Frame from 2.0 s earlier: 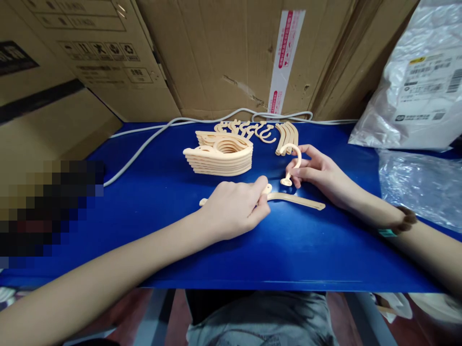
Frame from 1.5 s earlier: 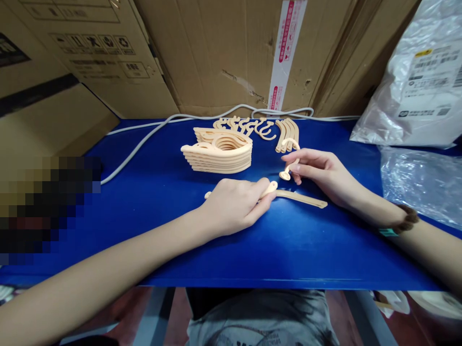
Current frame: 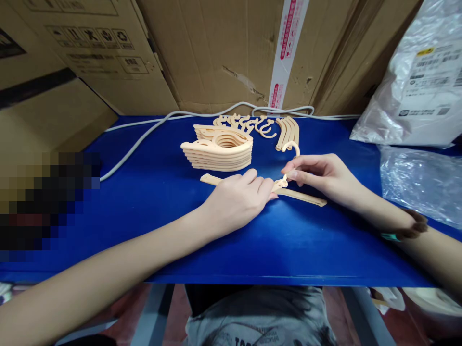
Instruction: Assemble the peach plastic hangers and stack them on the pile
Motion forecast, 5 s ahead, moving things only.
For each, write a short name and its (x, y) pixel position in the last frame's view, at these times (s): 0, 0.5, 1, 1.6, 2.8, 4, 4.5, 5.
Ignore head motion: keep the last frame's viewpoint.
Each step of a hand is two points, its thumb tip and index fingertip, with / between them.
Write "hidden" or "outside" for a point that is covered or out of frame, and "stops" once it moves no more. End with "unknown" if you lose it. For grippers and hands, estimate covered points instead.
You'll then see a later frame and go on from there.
peach folding hanger body: (278, 188) (278, 189) (275, 192) (276, 182) (279, 190) (279, 192) (281, 189) (301, 192)
peach hanger hook: (295, 158) (294, 159) (278, 159) (275, 148) (283, 151) (292, 163) (286, 153) (286, 165)
left hand: (279, 194)/(260, 190) (275, 193)/(258, 194) (280, 189)/(273, 195) (275, 176)/(285, 173) (284, 183)/(291, 185) (273, 196)/(282, 186) (277, 196)/(280, 186) (282, 210)/(277, 204)
right hand: (286, 175)/(284, 177) (284, 177)/(281, 181) (286, 193)/(289, 186) (296, 184)/(293, 190) (289, 199)/(297, 198) (286, 194)/(297, 190) (288, 189)/(283, 175) (298, 178)/(289, 176)

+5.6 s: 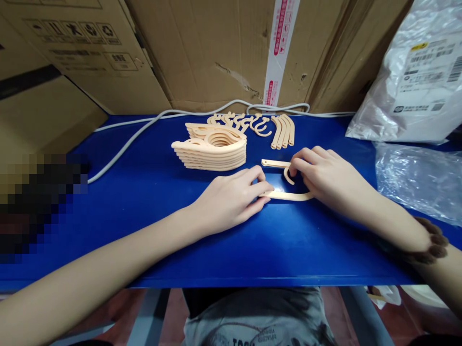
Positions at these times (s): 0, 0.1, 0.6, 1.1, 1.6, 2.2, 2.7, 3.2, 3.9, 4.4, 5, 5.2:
peach folding hanger body: (302, 192) (301, 193) (297, 183) (312, 177) (311, 173) (310, 169) (306, 167) (306, 168) (302, 173) (297, 180) (294, 188) (295, 183)
peach hanger hook: (288, 174) (288, 175) (289, 171) (301, 163) (297, 164) (296, 163) (296, 157) (295, 158) (291, 164) (288, 173) (286, 181) (285, 175)
small peach hanger end piece: hidden hidden (217, 118) (229, 118) (250, 1) (264, 183) (250, 183) (253, 193) (254, 195) (254, 201) stops
left hand: (268, 195)/(270, 191) (267, 196)/(271, 193) (223, 80)/(223, 84) (244, 120)/(223, 119) (241, 33)/(247, 31) (261, 186)/(268, 183) (254, 184)/(248, 197) (264, 201)/(250, 205) (267, 203)/(245, 200) (262, 200)/(240, 201) (266, 206)/(242, 205) (265, 206)/(241, 202)
right hand: (303, 172)/(293, 177) (302, 170)/(294, 176) (274, 203)/(274, 198) (274, 204)/(270, 199) (275, 197)/(269, 189) (277, 192)/(272, 186) (276, 197)/(270, 186) (276, 199)/(273, 193) (275, 203)/(277, 199) (272, 203)/(274, 206) (271, 209)/(273, 214) (271, 206)/(262, 204)

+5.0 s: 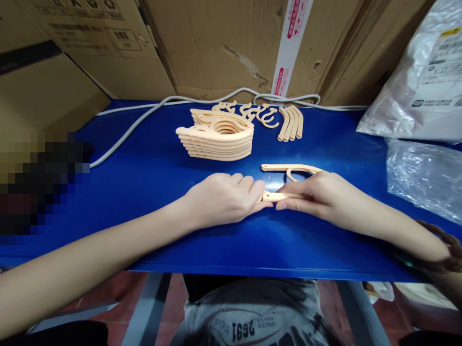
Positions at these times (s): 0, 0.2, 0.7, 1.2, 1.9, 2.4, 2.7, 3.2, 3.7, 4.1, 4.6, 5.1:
peach folding hanger body: (302, 181) (302, 175) (304, 171) (303, 171) (298, 159) (302, 163) (303, 171) (304, 181) (303, 180) (303, 179) (302, 179) (292, 197)
peach hanger hook: (293, 173) (293, 168) (294, 163) (293, 162) (287, 140) (288, 149) (289, 157) (291, 149) (294, 149) (294, 150) (291, 156) (279, 183)
small peach hanger end piece: (258, 193) (258, 193) (254, 190) (253, 193) (251, 186) (251, 188) (253, 198) (240, 186) (277, 181) (278, 182) (279, 185) (270, 186)
left hand: (272, 198)/(246, 196) (270, 197)/(246, 192) (265, 194)/(246, 192) (265, 197)/(245, 197) (264, 185)/(244, 190) (262, 187)/(245, 190) (258, 196)/(249, 201) (247, 208)/(258, 215) (258, 188)/(264, 196) (253, 182)/(262, 190) (260, 190)/(262, 188) (263, 187)/(265, 183)
right hand: (277, 201)/(278, 207) (277, 198)/(266, 196) (277, 193)/(261, 185) (277, 195)/(264, 187) (293, 172)/(281, 159) (298, 156)/(299, 162) (299, 155)/(292, 159) (301, 157)/(292, 153) (302, 156)/(298, 155) (301, 157)/(298, 157) (298, 163)/(298, 166) (285, 192)/(291, 196)

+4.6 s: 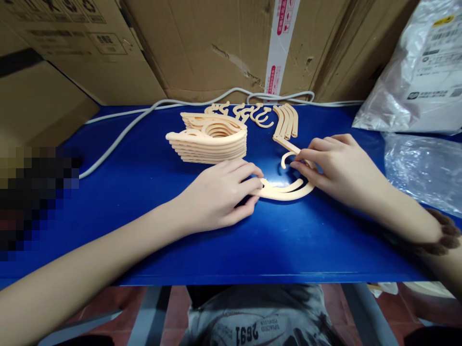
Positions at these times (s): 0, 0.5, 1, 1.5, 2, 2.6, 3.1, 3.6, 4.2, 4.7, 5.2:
peach folding hanger body: (300, 180) (289, 199) (280, 196) (264, 202) (258, 201) (255, 200) (261, 191) (262, 187) (261, 183) (260, 176) (261, 176)
peach hanger hook: (287, 157) (276, 185) (274, 180) (266, 187) (265, 192) (267, 192) hidden hidden hidden hidden hidden
small peach hanger end piece: (276, 187) (267, 188) (264, 174) (269, 176) (273, 182) (273, 183) (280, 177) (275, 168) hidden hidden hidden
small peach hanger end piece: (243, 114) (243, 114) (243, 114) (243, 114) (243, 114) (243, 112) (253, 89) (323, 150) (313, 155) (303, 161) (304, 172)
left hand: (257, 193)/(259, 191) (259, 190)/(261, 186) (259, 185)/(259, 183) (262, 192)/(259, 184) (260, 187)/(260, 187) (260, 187)/(259, 187) (261, 177)/(260, 181) (262, 170)/(258, 171) (285, 199)/(279, 190) (279, 184)/(277, 184) (282, 185)/(280, 187)
right hand: (294, 163)/(295, 166) (282, 194)/(289, 197) (278, 193)/(290, 195) (270, 217)/(277, 208) (273, 160)/(275, 165) (236, 111)/(236, 105) (259, 92)/(264, 90) (314, 126)/(313, 137) (297, 162)/(324, 171) (299, 167)/(313, 175) (298, 174)/(314, 185)

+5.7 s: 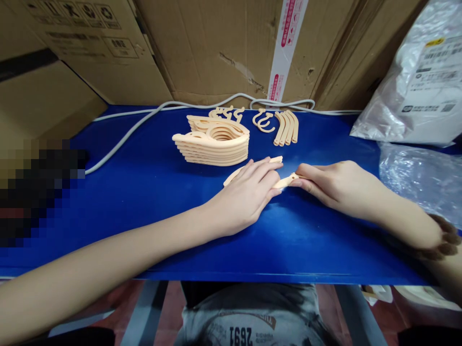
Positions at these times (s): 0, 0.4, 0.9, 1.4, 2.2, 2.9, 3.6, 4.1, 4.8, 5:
right hand: (293, 182)/(306, 188) (295, 181)/(307, 186) (291, 181)/(305, 190) (289, 182)/(306, 190) (293, 187)/(308, 184) (294, 185)/(308, 186) (293, 185)/(307, 185) (292, 184)/(300, 185) stops

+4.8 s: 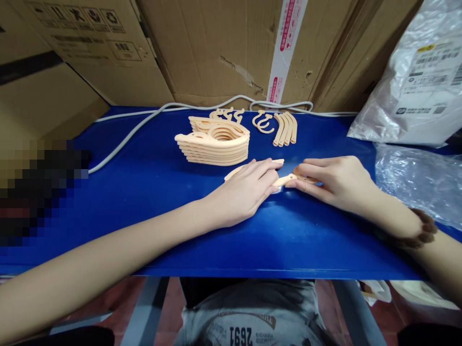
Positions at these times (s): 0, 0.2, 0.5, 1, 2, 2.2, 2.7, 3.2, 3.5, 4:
peach folding hanger body: (260, 179) (260, 179) (260, 179) (261, 179) (263, 182) (264, 184) (266, 203) (266, 199) (267, 195) (267, 202)
small peach hanger end piece: (302, 176) (302, 176) (304, 177) (304, 178) (305, 183) (305, 187) (318, 224) (310, 198) (297, 177) (292, 206)
left hand: (276, 186)/(280, 182) (276, 187)/(280, 183) (275, 187)/(280, 182) (276, 187)/(279, 183) (279, 192)/(280, 190) (280, 194)/(281, 193) (272, 199)/(283, 190) (271, 188)/(282, 178) (272, 188)/(282, 177) (275, 188)/(281, 175)
right hand: (290, 182)/(295, 183) (291, 182)/(296, 183) (290, 182)/(295, 183) (291, 183)/(294, 180) (290, 190)/(299, 194) (289, 194)/(307, 197) (303, 255)/(323, 242) (303, 221)/(310, 224) (304, 200)/(304, 205) (313, 219)/(284, 212)

